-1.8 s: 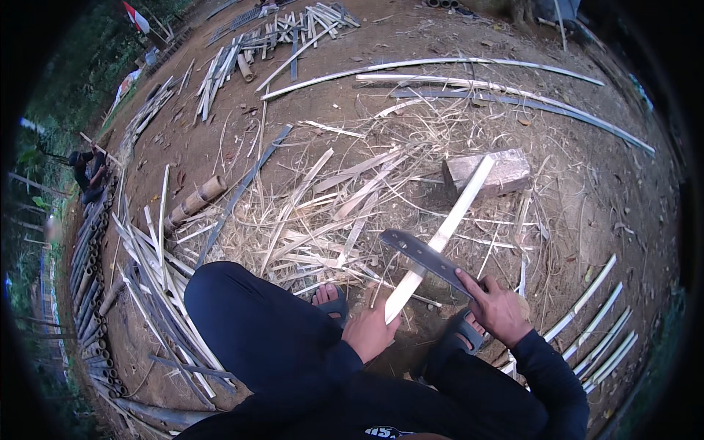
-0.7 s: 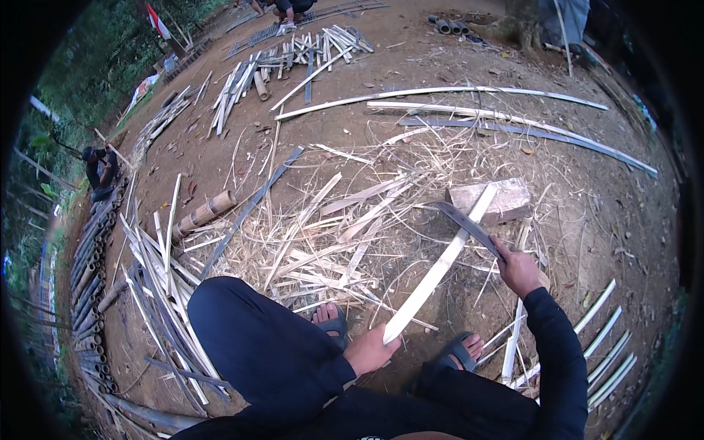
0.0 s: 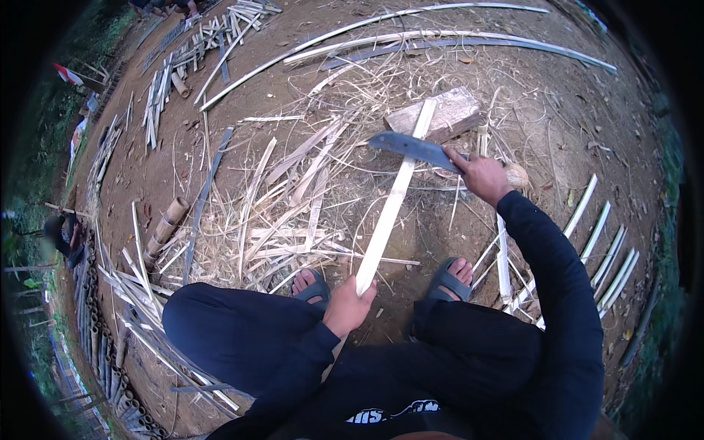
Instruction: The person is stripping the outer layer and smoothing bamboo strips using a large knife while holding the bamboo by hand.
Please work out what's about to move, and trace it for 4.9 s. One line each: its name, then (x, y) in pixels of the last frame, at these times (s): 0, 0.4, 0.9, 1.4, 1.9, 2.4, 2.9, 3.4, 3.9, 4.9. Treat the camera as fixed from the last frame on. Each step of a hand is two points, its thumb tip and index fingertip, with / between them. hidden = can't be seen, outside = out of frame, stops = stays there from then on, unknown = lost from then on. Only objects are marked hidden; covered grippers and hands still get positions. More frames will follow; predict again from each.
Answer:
large knife with holes in blade: (431, 154) (437, 136) (421, 164) (457, 123) (431, 128) (454, 126) (464, 108) (439, 149) (394, 180) (399, 153)
flat bamboo strip: (387, 218) (386, 216) (385, 221) (395, 216) (387, 211) (391, 218) (376, 213) (369, 234) (360, 234) (366, 232)
left hand: (375, 279)/(363, 286) (374, 281)/(360, 288) (373, 279)/(359, 285) (375, 281)/(361, 286) (373, 281)/(359, 285) (369, 285)/(355, 291) (363, 281)/(348, 285) (360, 272)/(366, 277) (354, 268)/(356, 284) (360, 267)/(362, 285)
right hand: (460, 171)/(442, 148) (462, 160)/(445, 139) (459, 170)/(440, 150) (473, 146)/(460, 125) (463, 151)/(448, 132) (472, 142)/(462, 125) (481, 131)/(477, 118) (457, 184)/(448, 155) (427, 192)/(403, 170) (435, 172)/(413, 149)

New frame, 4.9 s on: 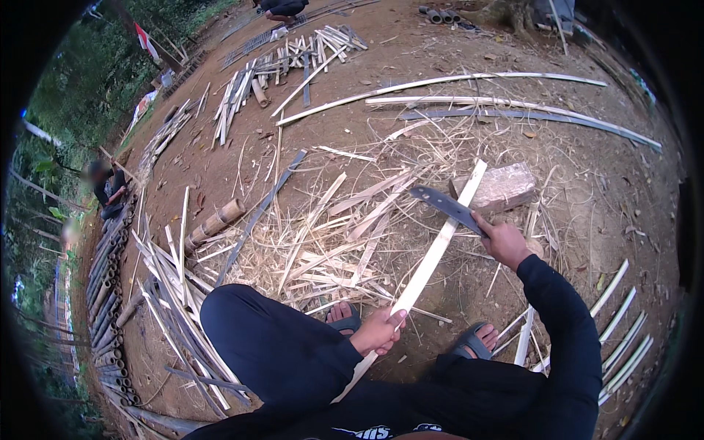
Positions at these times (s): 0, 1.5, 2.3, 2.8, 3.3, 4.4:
large knife with holes in blade: (462, 216) (485, 212) (509, 262) (490, 277) (483, 336) (483, 336)
flat bamboo strip: (418, 282) (422, 286) (407, 284) (377, 237) (247, 190) (293, 322)
left hand: (404, 312)/(400, 328) (401, 323)/(396, 339) (397, 309)/(394, 324) (392, 223)/(392, 246) (204, 139)/(223, 142) (320, 373)/(314, 351)
right hand: (489, 240)/(475, 214) (508, 226)/(500, 204) (513, 292)/(521, 267) (485, 295)/(490, 287) (359, 303)/(369, 291) (452, 256)/(465, 239)

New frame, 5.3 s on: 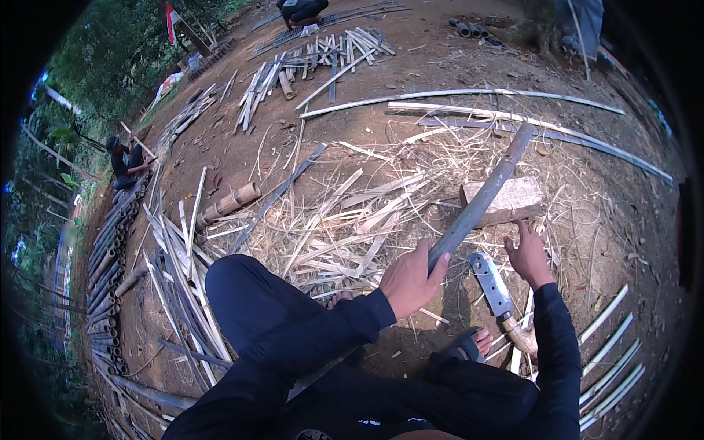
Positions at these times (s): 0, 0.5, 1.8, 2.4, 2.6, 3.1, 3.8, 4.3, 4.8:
large knife with holes in blade: (498, 301) (499, 297) (446, 277) (478, 237) (423, 285) (489, 225) (501, 223) (516, 213) (489, 231)
flat bamboo strip: (444, 249) (412, 289) (420, 287) (413, 283) (433, 273) (415, 285) (409, 286) (422, 279) (421, 273)
left hand: (445, 257)/(425, 260) (436, 250)/(420, 255) (420, 309)/(410, 296) (403, 322)/(400, 306) (409, 320)/(407, 300) (392, 333)/(384, 323) (364, 344)/(357, 334) (365, 335)/(358, 322) (372, 328)/(356, 321)
right hand: (511, 243)/(522, 225) (504, 332)/(516, 319) (463, 308)/(480, 292) (488, 269)/(502, 260) (443, 310)/(461, 292) (498, 255)/(510, 248) (509, 246)/(520, 240) (522, 234)/(530, 235) (506, 241)/(518, 238)

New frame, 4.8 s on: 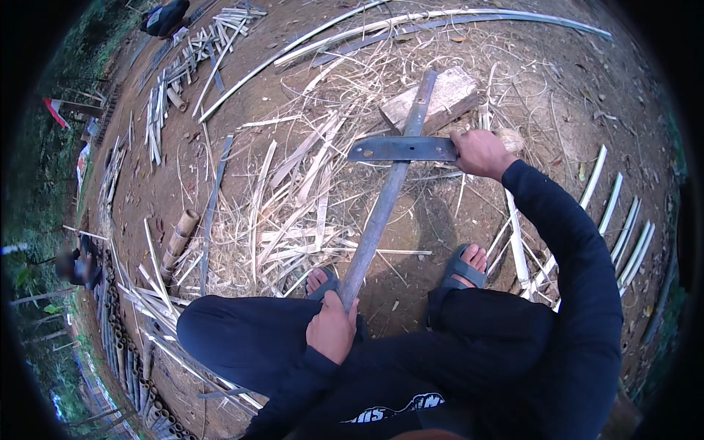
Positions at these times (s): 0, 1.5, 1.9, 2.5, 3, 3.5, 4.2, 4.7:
large knife with holes in blade: (427, 150) (417, 137) (421, 145) (447, 100) (430, 107) (432, 103) (442, 97) (435, 100)
flat bamboo strip: (376, 222) (379, 223) (378, 226) (362, 228) (364, 229) (364, 226) (370, 218) (371, 221)
left hand: (353, 301)/(334, 302) (365, 296)/(349, 303) (362, 301)/(350, 308) (338, 307)/(339, 308) (337, 314)/(331, 323) (343, 313)/(338, 323) (346, 310)/(344, 315) (346, 310)/(344, 318)
right hand: (455, 148)/(467, 140) (442, 147)/(453, 139) (449, 154)/(455, 143) (453, 98)/(462, 121) (438, 103)/(457, 124) (438, 101)/(455, 120) (446, 95)/(462, 112) (437, 96)/(454, 113)

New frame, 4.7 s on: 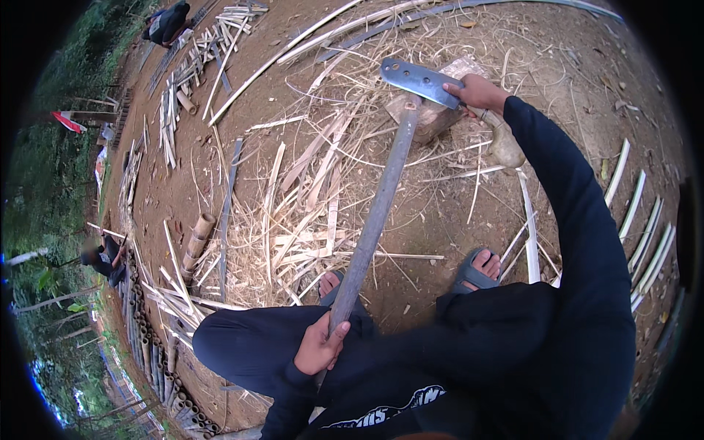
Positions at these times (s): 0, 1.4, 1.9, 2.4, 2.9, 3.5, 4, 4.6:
large knife with holes in blade: (438, 90) (420, 115) (432, 92) (418, 152) (404, 147) (384, 216) (400, 170) (446, 67)
flat bamboo strip: (372, 229) (368, 232) (371, 228) (382, 222) (376, 230) (377, 250) (380, 232) (375, 233)
left hand: (347, 321)/(347, 326) (339, 318)/(342, 330) (348, 312)/(351, 319) (365, 321)/(368, 321) (363, 320)/(365, 319) (368, 330)/(359, 330) (365, 336)/(355, 335) (358, 336)/(349, 334)
right hand: (439, 86)/(460, 103) (427, 109)/(446, 123) (438, 89)/(453, 106) (450, 178)/(432, 150) (442, 153)/(419, 135) (427, 205)/(391, 193) (437, 158)/(406, 149) (475, 79)/(463, 69)

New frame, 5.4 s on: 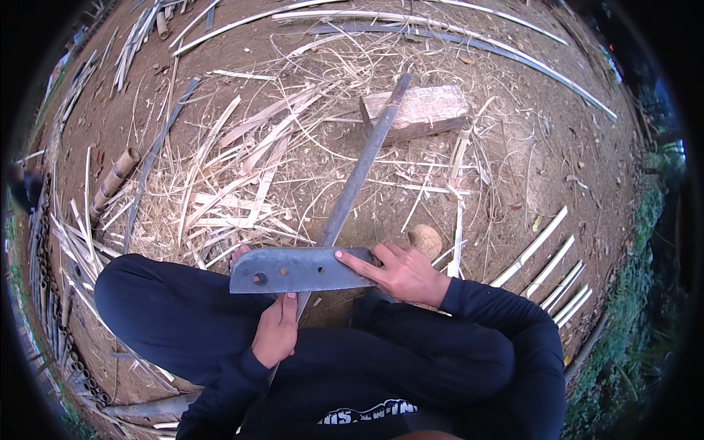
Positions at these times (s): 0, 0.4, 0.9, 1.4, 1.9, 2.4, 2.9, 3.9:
large knife with holes in blade: (336, 269) (410, 112) (395, 121) (440, 113) (417, 153) (420, 176) (420, 176) (415, 167)
flat bamboo strip: (330, 233) (323, 238) (315, 240) (289, 239) (201, 65) (114, 117) (139, 212) (314, 213)
left hand: (290, 288)/(299, 321) (281, 300)/(282, 337) (271, 304)/(275, 339) (275, 280)/(275, 312) (213, 45)/(231, 79) (151, 113)/(192, 110) (121, 331)/(80, 338) (308, 235)/(302, 257)
right hand: (374, 272)/(340, 256) (431, 141)/(422, 110) (420, 140)/(410, 114) (439, 132)/(440, 121) (424, 189)/(429, 158) (349, 196)/(361, 172) (389, 156)/(412, 160) (430, 210)/(445, 175)

